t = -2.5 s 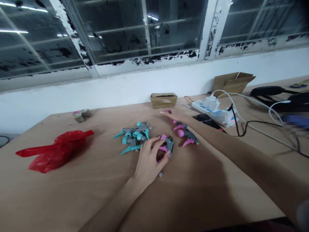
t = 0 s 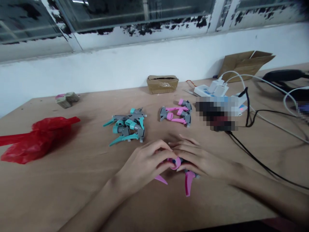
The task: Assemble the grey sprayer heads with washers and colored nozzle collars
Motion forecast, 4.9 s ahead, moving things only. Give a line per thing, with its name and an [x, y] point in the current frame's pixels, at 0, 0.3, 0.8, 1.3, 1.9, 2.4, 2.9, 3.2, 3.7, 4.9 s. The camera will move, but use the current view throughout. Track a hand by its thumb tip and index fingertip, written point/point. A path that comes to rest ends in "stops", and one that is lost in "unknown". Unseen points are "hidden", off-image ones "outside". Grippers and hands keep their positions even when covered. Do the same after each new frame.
grey sprayer head with pink collar and trigger: [184, 169] [184, 169] [184, 163] [181, 161] [181, 158] [179, 156] [176, 155] [177, 154] [179, 154] [183, 151]
grey sprayer head with pink collar and trigger: [158, 174] [163, 168] [162, 166] [161, 163] stops
left hand: [174, 163]/[177, 161] [171, 164]/[174, 162] [173, 159]/[179, 155] [172, 156]/[178, 153] [172, 158]/[183, 155] [167, 158]/[182, 154] [169, 151]/[178, 152] [169, 152]/[178, 151] [176, 155]/[177, 152] [177, 153]/[181, 151]
right hand: [179, 171]/[169, 159] [178, 171]/[170, 164] [182, 167]/[173, 153] [183, 162]/[181, 150] [184, 160]/[183, 155] [184, 160]/[183, 156] [183, 160]/[180, 155] [182, 157]/[182, 153] [184, 158]/[178, 146] [183, 158]/[176, 146]

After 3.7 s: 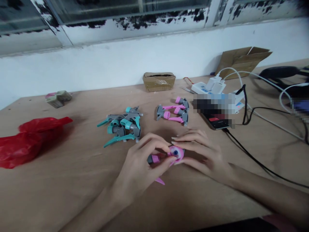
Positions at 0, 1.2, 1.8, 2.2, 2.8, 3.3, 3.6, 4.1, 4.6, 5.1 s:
grey sprayer head with pink collar and trigger: [176, 155] [181, 154] [182, 149] [178, 153] [177, 156] [179, 157] [180, 157] [180, 156] [183, 156] [184, 157]
left hand: [172, 157]/[174, 154] [173, 156]/[177, 153] [174, 155]/[177, 153] [159, 138]/[160, 141] [167, 147]/[168, 153] [166, 148]/[172, 152] [171, 150]/[174, 155] [172, 151]/[173, 150] [175, 155]/[182, 154] [174, 155]/[176, 157]
right hand: [180, 160]/[174, 147] [180, 160]/[172, 148] [181, 154]/[175, 140] [180, 155]/[176, 142] [181, 158]/[174, 145] [182, 160]/[175, 146] [182, 160]/[177, 147] [182, 159]/[177, 146] [183, 160]/[178, 147] [182, 164]/[179, 150]

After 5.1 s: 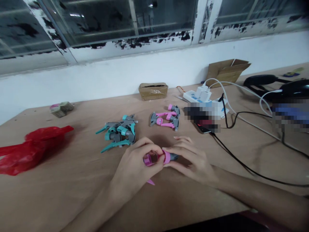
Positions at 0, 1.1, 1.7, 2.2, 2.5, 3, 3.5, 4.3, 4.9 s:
grey sprayer head with pink collar and trigger: [168, 157] [170, 122] [162, 126] stops
grey sprayer head with pink collar and trigger: [148, 165] [139, 167] [146, 160] [151, 163] [151, 161] [152, 160] [153, 162] [162, 147] [156, 154]
left hand: [162, 157]/[163, 159] [149, 165]/[149, 156] [149, 163]/[145, 152] [153, 164]/[152, 158] [153, 165]/[153, 157] [154, 164]/[153, 157] [148, 159]/[151, 160] [140, 155]/[144, 159] [142, 157]/[142, 156]
right hand: [168, 165]/[165, 152] [167, 122]/[167, 116] [154, 157]/[149, 137] [154, 151]/[148, 156] [156, 148]/[151, 154] [156, 147]/[154, 152] [155, 149]/[153, 155] [164, 136]/[162, 142] [158, 151]/[158, 151]

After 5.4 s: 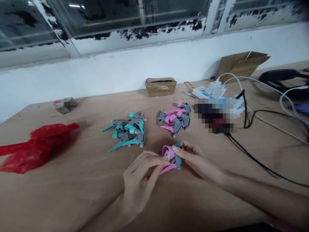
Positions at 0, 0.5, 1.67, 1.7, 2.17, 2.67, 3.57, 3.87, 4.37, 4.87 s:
grey sprayer head with pink collar and trigger: [174, 156] [174, 160] [174, 162] [175, 162] [174, 161] [178, 163] [180, 121] [179, 112] stops
grey sprayer head with teal collar and trigger: [132, 140] [132, 140] [132, 140] [132, 140] [132, 140] [132, 140] [132, 140] [134, 143] [136, 141] [175, 155]
left hand: [164, 164]/[168, 164] [162, 162]/[164, 161] [163, 164]/[165, 163] [164, 164]/[165, 163] [164, 162]/[163, 165] [169, 175]/[174, 164] [156, 155]/[160, 157] [146, 146]/[141, 139] [149, 148]/[143, 140] [183, 183]/[176, 165]
right hand: [175, 150]/[174, 154] [174, 154]/[175, 158] [173, 159]/[179, 160] [173, 159]/[180, 160] [174, 152]/[173, 157] [174, 149]/[172, 157] [171, 108]/[173, 104] [165, 141]/[164, 123] [165, 133]/[164, 121] [171, 144]/[169, 144]

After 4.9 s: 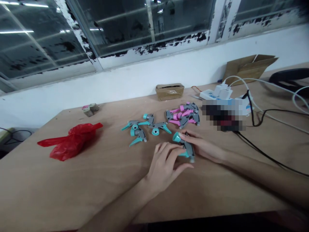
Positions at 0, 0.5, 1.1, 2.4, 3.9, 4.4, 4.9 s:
grey sprayer head with teal collar and trigger: [185, 146] [192, 151] [192, 149] [186, 147] [182, 144] [182, 145] [182, 146]
grey sprayer head with teal collar and trigger: [139, 135] [137, 133] [130, 133] [135, 135] stops
grey sprayer head with teal collar and trigger: [159, 128] [160, 126] [150, 127] [148, 130] stops
grey sprayer head with teal collar and trigger: [149, 120] [149, 120] [140, 119] [143, 120] stops
grey sprayer head with teal collar and trigger: [132, 124] [132, 124] [124, 128] stops
left hand: [193, 168]/[186, 153] [167, 140]/[166, 131] [157, 127]/[148, 120] [185, 152]/[181, 146] [176, 147]/[181, 147] [175, 148]/[181, 149] [181, 151]/[180, 151]
right hand: [182, 136]/[179, 137] [185, 135]/[186, 146] [184, 137]/[185, 146] [187, 143]/[185, 142] [182, 150]/[179, 145] [182, 153]/[180, 147] [182, 153]/[180, 149]

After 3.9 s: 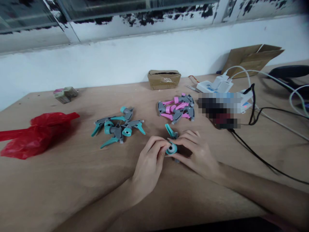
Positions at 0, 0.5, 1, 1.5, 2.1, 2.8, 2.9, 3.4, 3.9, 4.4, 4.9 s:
left hand: [165, 148]/[171, 149] [163, 149]/[170, 150] [170, 152]/[169, 153] [167, 151]/[167, 153] [161, 144]/[163, 140] [170, 157]/[180, 153] [171, 158]/[180, 153] [170, 150]/[169, 143] [167, 153]/[172, 151] [165, 155]/[169, 153] [165, 155]/[168, 154]

